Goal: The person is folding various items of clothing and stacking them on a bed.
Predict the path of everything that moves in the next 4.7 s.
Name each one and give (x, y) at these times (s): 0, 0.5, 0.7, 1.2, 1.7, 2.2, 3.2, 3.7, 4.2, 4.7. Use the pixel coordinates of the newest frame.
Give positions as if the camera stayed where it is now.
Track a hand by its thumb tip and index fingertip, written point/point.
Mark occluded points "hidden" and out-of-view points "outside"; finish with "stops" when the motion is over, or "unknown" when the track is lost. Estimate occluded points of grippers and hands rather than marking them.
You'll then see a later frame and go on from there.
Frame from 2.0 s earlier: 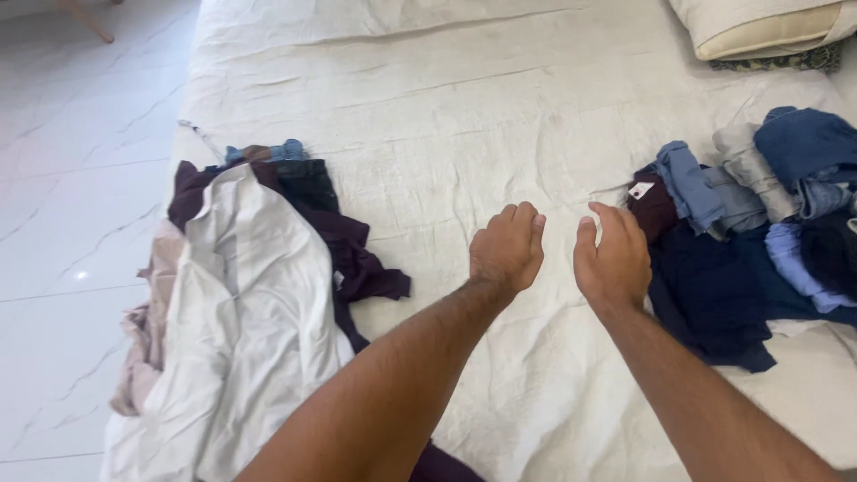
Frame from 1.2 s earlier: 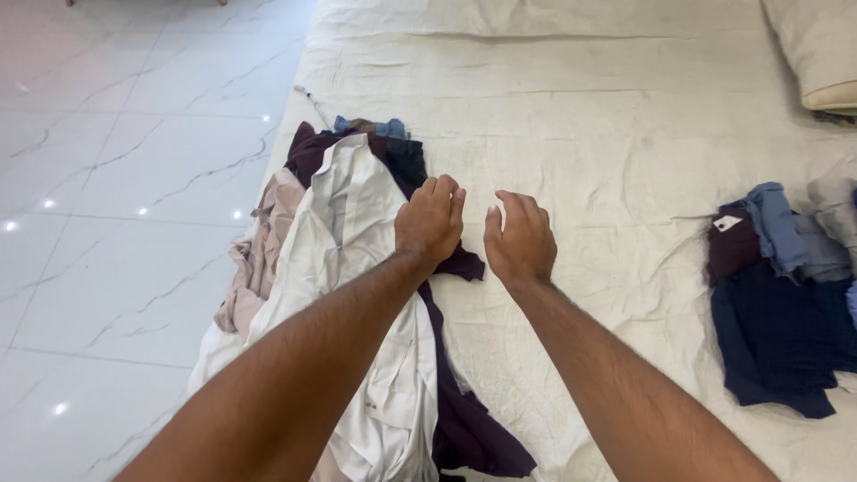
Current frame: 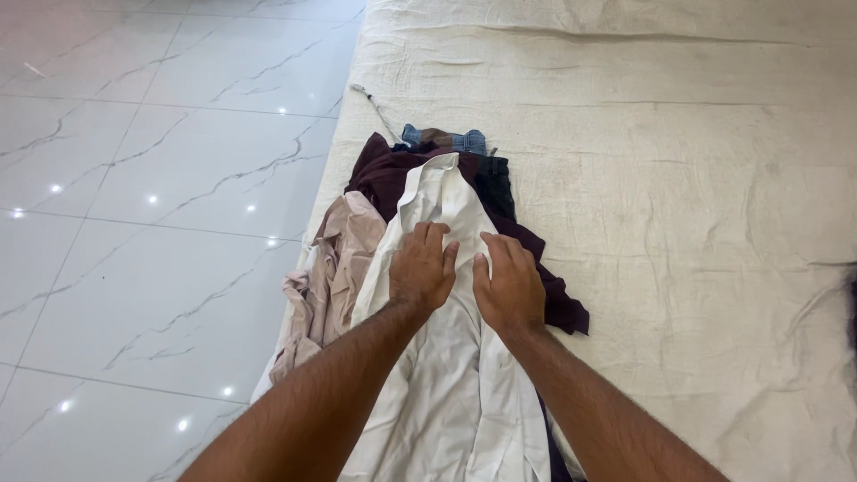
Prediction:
white button-up shirt: (449, 359) (449, 359) (449, 359) (419, 308) (444, 318) (475, 321) outside hidden hidden hidden
left hand: (455, 246)/(445, 231) (426, 241)/(405, 204) (406, 223)/(397, 184) (402, 213)/(393, 212) (445, 210)/(438, 207) (568, 162)/(574, 144) unknown
right hand: (478, 258)/(484, 235) (447, 247)/(456, 216) (433, 248)/(447, 218) (425, 242)/(450, 202) (471, 221)/(497, 192) (562, 210)/(570, 178) unknown

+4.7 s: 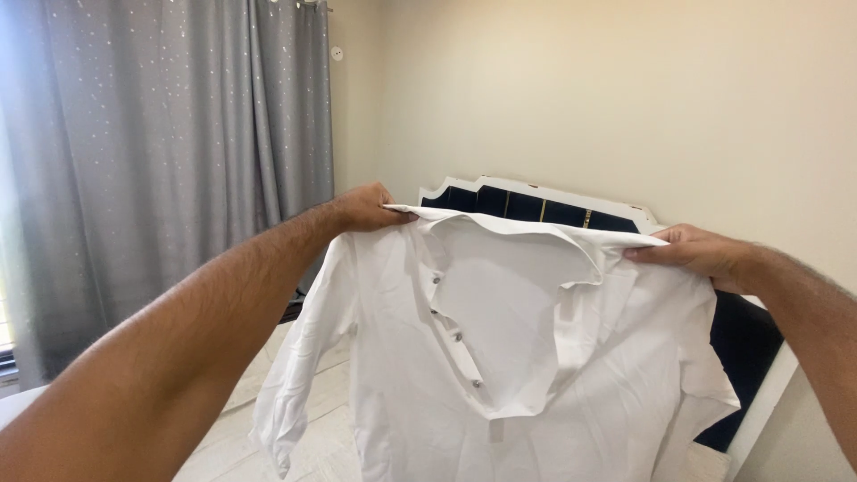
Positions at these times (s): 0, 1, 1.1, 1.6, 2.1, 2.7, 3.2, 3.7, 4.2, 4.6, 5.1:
white button-up shirt: (509, 375) (541, 350) (541, 352) (551, 342) (554, 346) (523, 331) (518, 323) (524, 307) (542, 319) (536, 323) (508, 333)
left hand: (416, 218)/(396, 230) (549, 217)/(552, 245) (559, 217)/(558, 246) (543, 227)/(483, 207) (544, 211)/(543, 216) (561, 170)/(562, 169) (531, 158)/(534, 162) (557, 186)/(548, 217) (549, 176)/(578, 208) (510, 173)/(546, 198) (466, 193)/(497, 218)
right hand: (619, 252)/(625, 263) (552, 257)/(540, 241) (550, 252)/(541, 246) (578, 228)/(562, 213) (598, 264)/(570, 247) (571, 309)/(566, 278) (577, 328)/(571, 326) (618, 254)/(611, 262) (588, 249)/(568, 262) (586, 249)/(537, 264) (569, 283)/(515, 297)

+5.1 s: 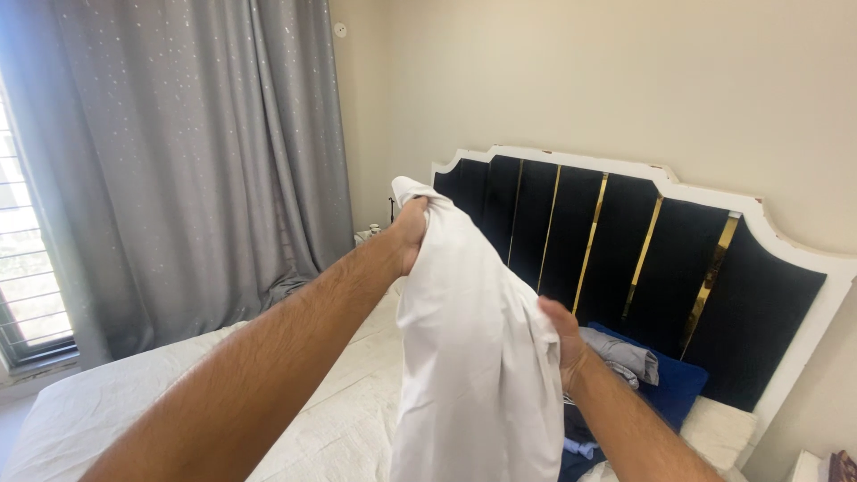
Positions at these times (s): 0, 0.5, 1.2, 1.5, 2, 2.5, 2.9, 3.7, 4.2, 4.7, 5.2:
white button-up shirt: (475, 351) (479, 377) (514, 400) (514, 387) (517, 374) (538, 368) (530, 385) (551, 432) (538, 405) (551, 384) (563, 409)
left hand: (425, 193)/(464, 218) (496, 233)/(484, 225) (516, 312)/(501, 321) (511, 291)/(505, 315) (516, 276)/(528, 301) (507, 275)/(548, 292) (480, 313)/(458, 309) (547, 398)/(533, 392) (506, 351)/(516, 361) (513, 356)/(558, 356) (528, 375)/(498, 347)
right hand: (537, 297)/(484, 309) (517, 257)/(489, 281) (515, 289)/(513, 305) (535, 305)/(545, 310) (560, 290)/(545, 298) (562, 313)/(524, 320) (553, 314)/(525, 332) (529, 329)/(546, 354) (576, 368)/(563, 366) (563, 411)/(551, 407) (550, 390)/(537, 388)

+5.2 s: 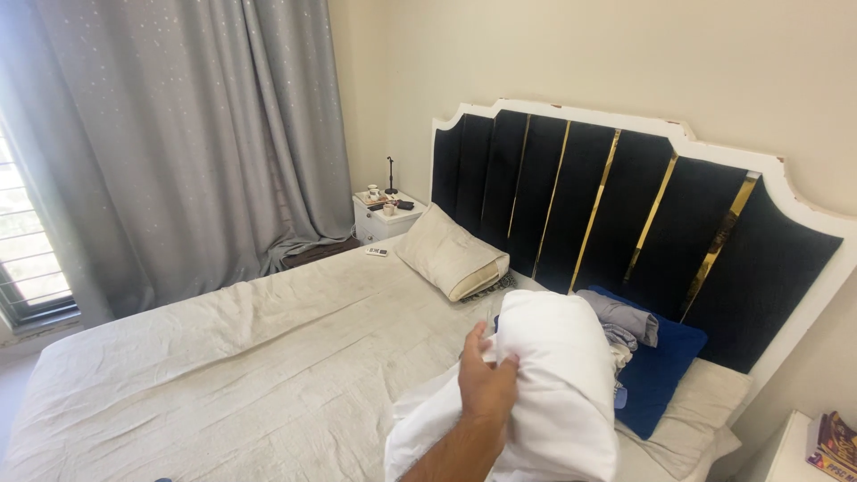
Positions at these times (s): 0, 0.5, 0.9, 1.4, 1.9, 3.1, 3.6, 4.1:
white button-up shirt: (552, 382) (500, 370) (506, 360) (567, 378) (527, 378) (527, 396) (506, 392) (503, 395)
left hand: (512, 352)/(482, 323) (482, 322)/(514, 338) (479, 328)/(512, 322) (512, 348)/(500, 319) (555, 362)/(509, 339) (528, 344)/(491, 328) (462, 334)/(516, 342) (458, 352)/(505, 359)
right hand: (540, 361)/(527, 358) (525, 317)/(513, 310) (547, 326)/(511, 316) (596, 418)/(556, 398) (562, 338)/(552, 309) (537, 357)/(567, 327) (525, 349)/(523, 326) (510, 362)/(523, 358)

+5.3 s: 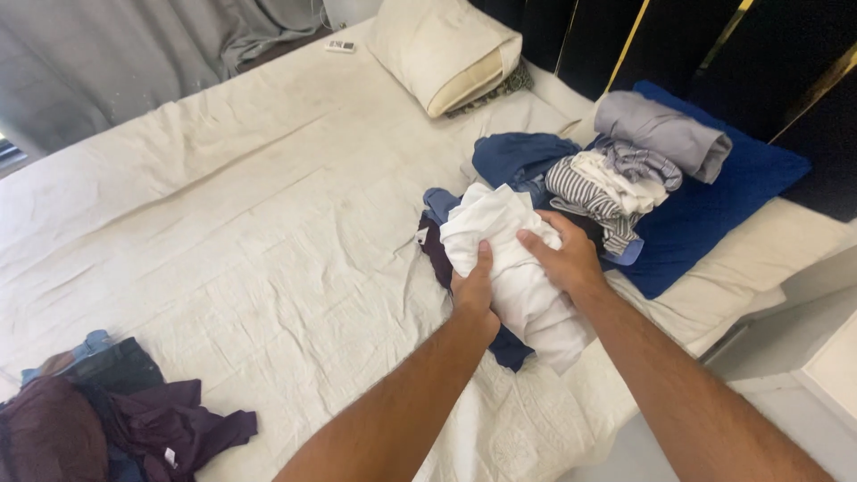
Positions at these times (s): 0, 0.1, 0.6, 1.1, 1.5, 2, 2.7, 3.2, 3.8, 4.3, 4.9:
white button-up shirt: (516, 272) (519, 271) (510, 282) (506, 266) (506, 277) (500, 274) (498, 272) (498, 268) (502, 268) (501, 265) (513, 264)
left hand: (486, 243)/(478, 243) (489, 246)/(482, 249) (495, 268)/(486, 269) (491, 253)/(487, 255) (485, 261)/(484, 268) (481, 259)/(482, 268) (487, 257)/(467, 267) (494, 257)/(494, 245) (499, 260)/(497, 247) (499, 268)/(496, 252) (462, 295)/(460, 266)
right hand: (518, 234)/(534, 214) (520, 237)/(531, 220) (509, 258)/(513, 245) (510, 240)/(512, 231) (505, 256)/(507, 242) (504, 250)/(508, 242) (505, 250)/(508, 245) (502, 254)/(507, 240) (503, 265)/(503, 251) (501, 270)/(501, 256) (514, 272)/(521, 257)

